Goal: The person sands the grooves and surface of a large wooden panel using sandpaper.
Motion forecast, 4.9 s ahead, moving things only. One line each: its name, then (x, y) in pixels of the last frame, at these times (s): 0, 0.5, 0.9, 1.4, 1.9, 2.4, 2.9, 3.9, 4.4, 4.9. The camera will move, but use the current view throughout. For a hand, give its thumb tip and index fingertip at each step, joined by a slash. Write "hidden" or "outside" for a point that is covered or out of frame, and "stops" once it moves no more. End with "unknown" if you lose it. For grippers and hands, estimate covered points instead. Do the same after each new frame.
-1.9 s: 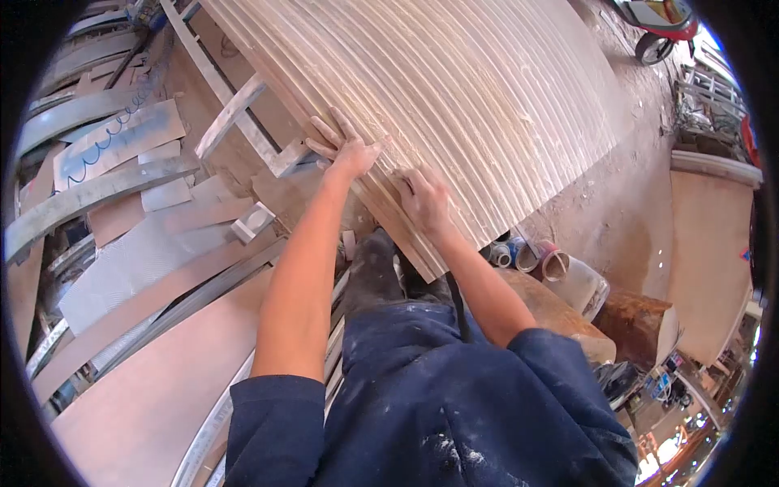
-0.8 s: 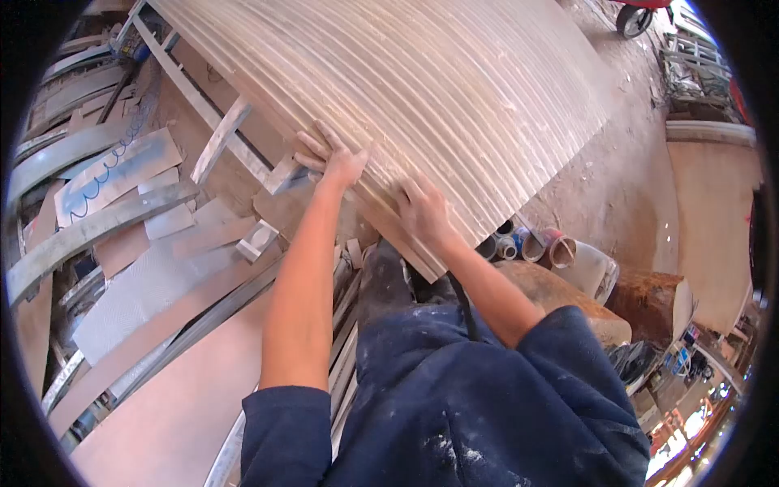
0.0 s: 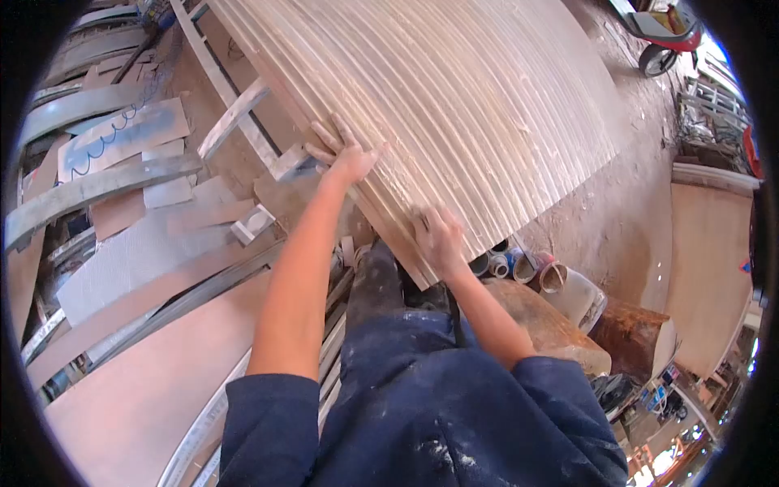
small folded piece of sandpaper: (419, 215) (406, 197) (420, 219) (398, 186) (426, 225) (471, 288) (512, 325) (511, 271) (413, 207) (396, 186)
right hand: (415, 215)/(419, 211) (405, 198)/(407, 191) (415, 218)/(419, 211) (400, 194)/(402, 187) (418, 219)/(421, 213) (472, 292)/(473, 287) (507, 319)/(509, 317) (506, 268)/(511, 258) (416, 208)/(414, 202) (398, 188)/(395, 181)

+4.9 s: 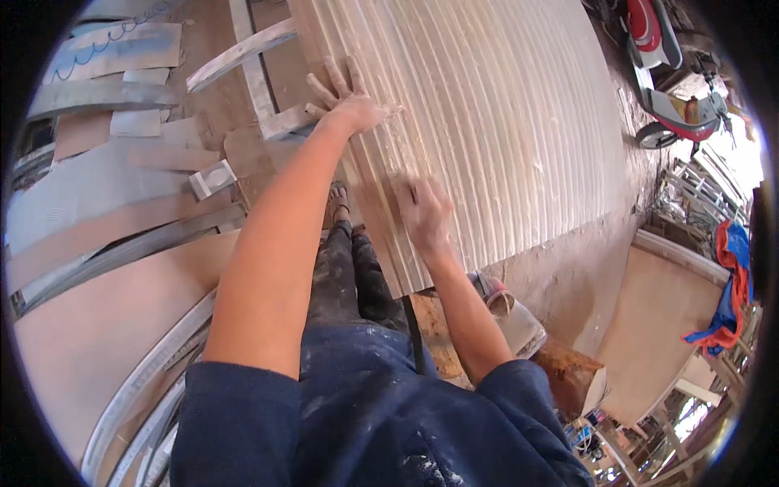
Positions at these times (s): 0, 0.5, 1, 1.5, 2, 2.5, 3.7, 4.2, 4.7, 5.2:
small folded piece of sandpaper: (407, 186) (418, 221) (414, 192) (418, 215) (423, 216) (416, 188) (408, 186) (418, 220) (424, 239) (419, 217)
right hand: (408, 189)/(408, 180) (415, 218)/(414, 211) (412, 191)/(415, 187) (414, 210)/(420, 207) (416, 213)/(421, 210) (414, 183)/(416, 181) (409, 189)/(410, 179) (419, 222)/(419, 212) (419, 226)/(420, 224) (419, 219)/(420, 218)

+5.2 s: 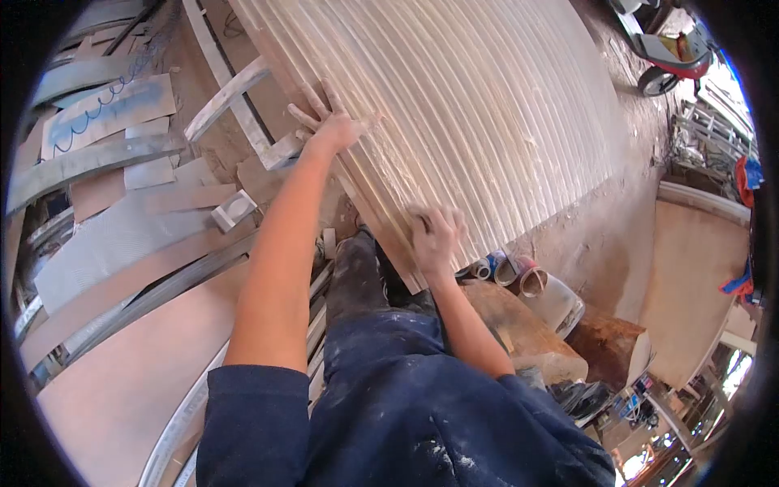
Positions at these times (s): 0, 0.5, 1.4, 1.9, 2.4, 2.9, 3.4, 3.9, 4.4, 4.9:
small folded piece of sandpaper: (417, 214) (402, 173) (424, 208) (444, 237) (499, 329) (492, 307) (421, 220) (407, 202) (414, 211) (403, 193)
left hand: (384, 120)/(323, 83) (378, 120)/(320, 85) (381, 120)/(322, 80) (388, 198)/(390, 161) (465, 334)/(465, 292) (429, 244)/(414, 200) (372, 141)/(356, 101) (369, 120)/(337, 83) (374, 120)/(340, 80) (374, 124)/(341, 83)
right hand: (418, 217)/(419, 216) (405, 183)/(405, 180) (420, 209)/(424, 204) (434, 237)/(446, 235) (519, 323)/(516, 315) (490, 308)/(496, 295) (413, 225)/(415, 215) (407, 201)/(404, 190) (414, 209)/(411, 196) (404, 193)/(400, 182)

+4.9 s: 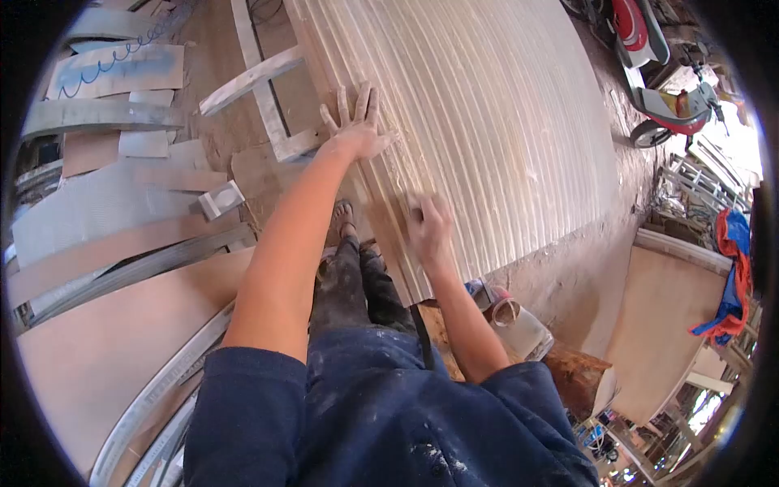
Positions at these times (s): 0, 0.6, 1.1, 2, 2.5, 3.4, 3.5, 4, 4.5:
small folded piece of sandpaper: (416, 207) (426, 236) (428, 248) (416, 216) (471, 366) (472, 361) (472, 363) (468, 360) (484, 321)
left hand: (397, 137)/(373, 91) (397, 136)/(374, 91) (397, 135)/(371, 89) (400, 135)/(374, 90) (438, 289)/(438, 246) (450, 338)/(446, 297) (440, 302)/(432, 259) (429, 248)/(415, 203) (416, 211)/(403, 168)
right hand: (417, 207)/(415, 196) (427, 236)/(426, 221) (426, 245)/(427, 233) (413, 217)/(416, 204) (469, 366)/(472, 360) (469, 355)/(472, 352) (468, 357)/(470, 354) (468, 355)/(467, 352) (480, 318)/(486, 311)

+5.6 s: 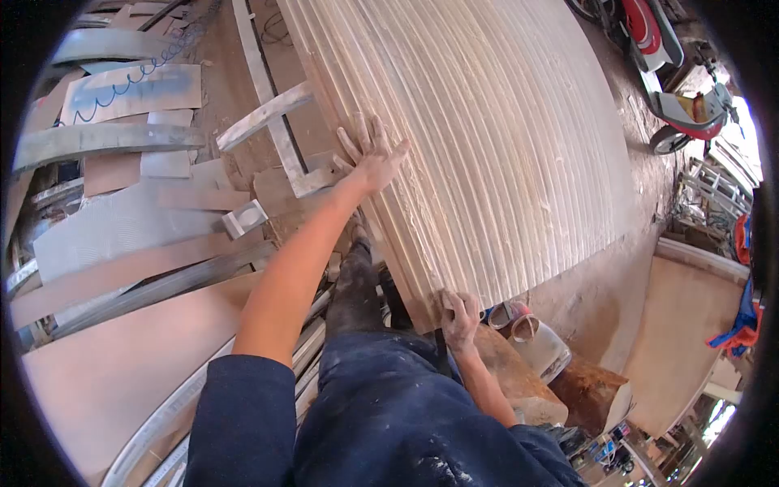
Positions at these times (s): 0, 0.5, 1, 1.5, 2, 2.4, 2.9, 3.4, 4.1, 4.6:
small folded piece of sandpaper: (447, 303) (368, 102) (391, 162) (399, 184) (399, 193) (367, 112) (389, 156) (411, 202) (376, 122) (399, 161)
left hand: (412, 142)/(373, 117) (328, 44)/(312, 33) (323, 23)/(304, 14) (327, 24)/(306, 15) (327, 27)/(306, 16) stops
right hand: (446, 301)/(446, 288) (371, 102)/(369, 92) (393, 155)/(390, 146) (398, 182)/(399, 169) (398, 191)/(401, 177) (373, 123)/(374, 102) (388, 172)/(388, 148) (403, 209)/(407, 188) (377, 134)/(373, 118) (394, 168)/(395, 155)

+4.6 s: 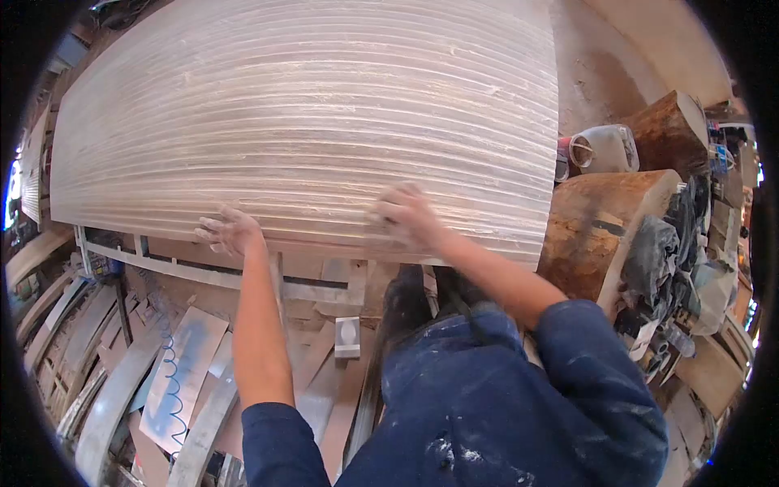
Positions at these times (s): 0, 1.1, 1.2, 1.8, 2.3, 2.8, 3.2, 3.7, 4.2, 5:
small folded piece of sandpaper: (380, 213) (288, 204) (286, 207) (219, 206) (188, 203) (193, 201) (284, 212) (160, 201) (263, 200) (177, 203)
left hand: (220, 207)/(201, 223) (189, 222)/(177, 236) (186, 222)/(176, 237) (184, 224)/(173, 236) (184, 226)/(173, 237) (182, 227)/(171, 237) (182, 227)/(174, 235) (185, 226)/(171, 237) (182, 227)/(171, 237) (190, 225)/(177, 236)
right hand: (383, 220)/(372, 214) (289, 208)/(283, 203) (295, 213)/(288, 208) (234, 209)/(223, 206) (189, 205)/(183, 203) (192, 204)/(191, 202) (287, 208)/(271, 210) (166, 203)/(160, 201) (263, 204)/(259, 203) (184, 207)/(183, 203)

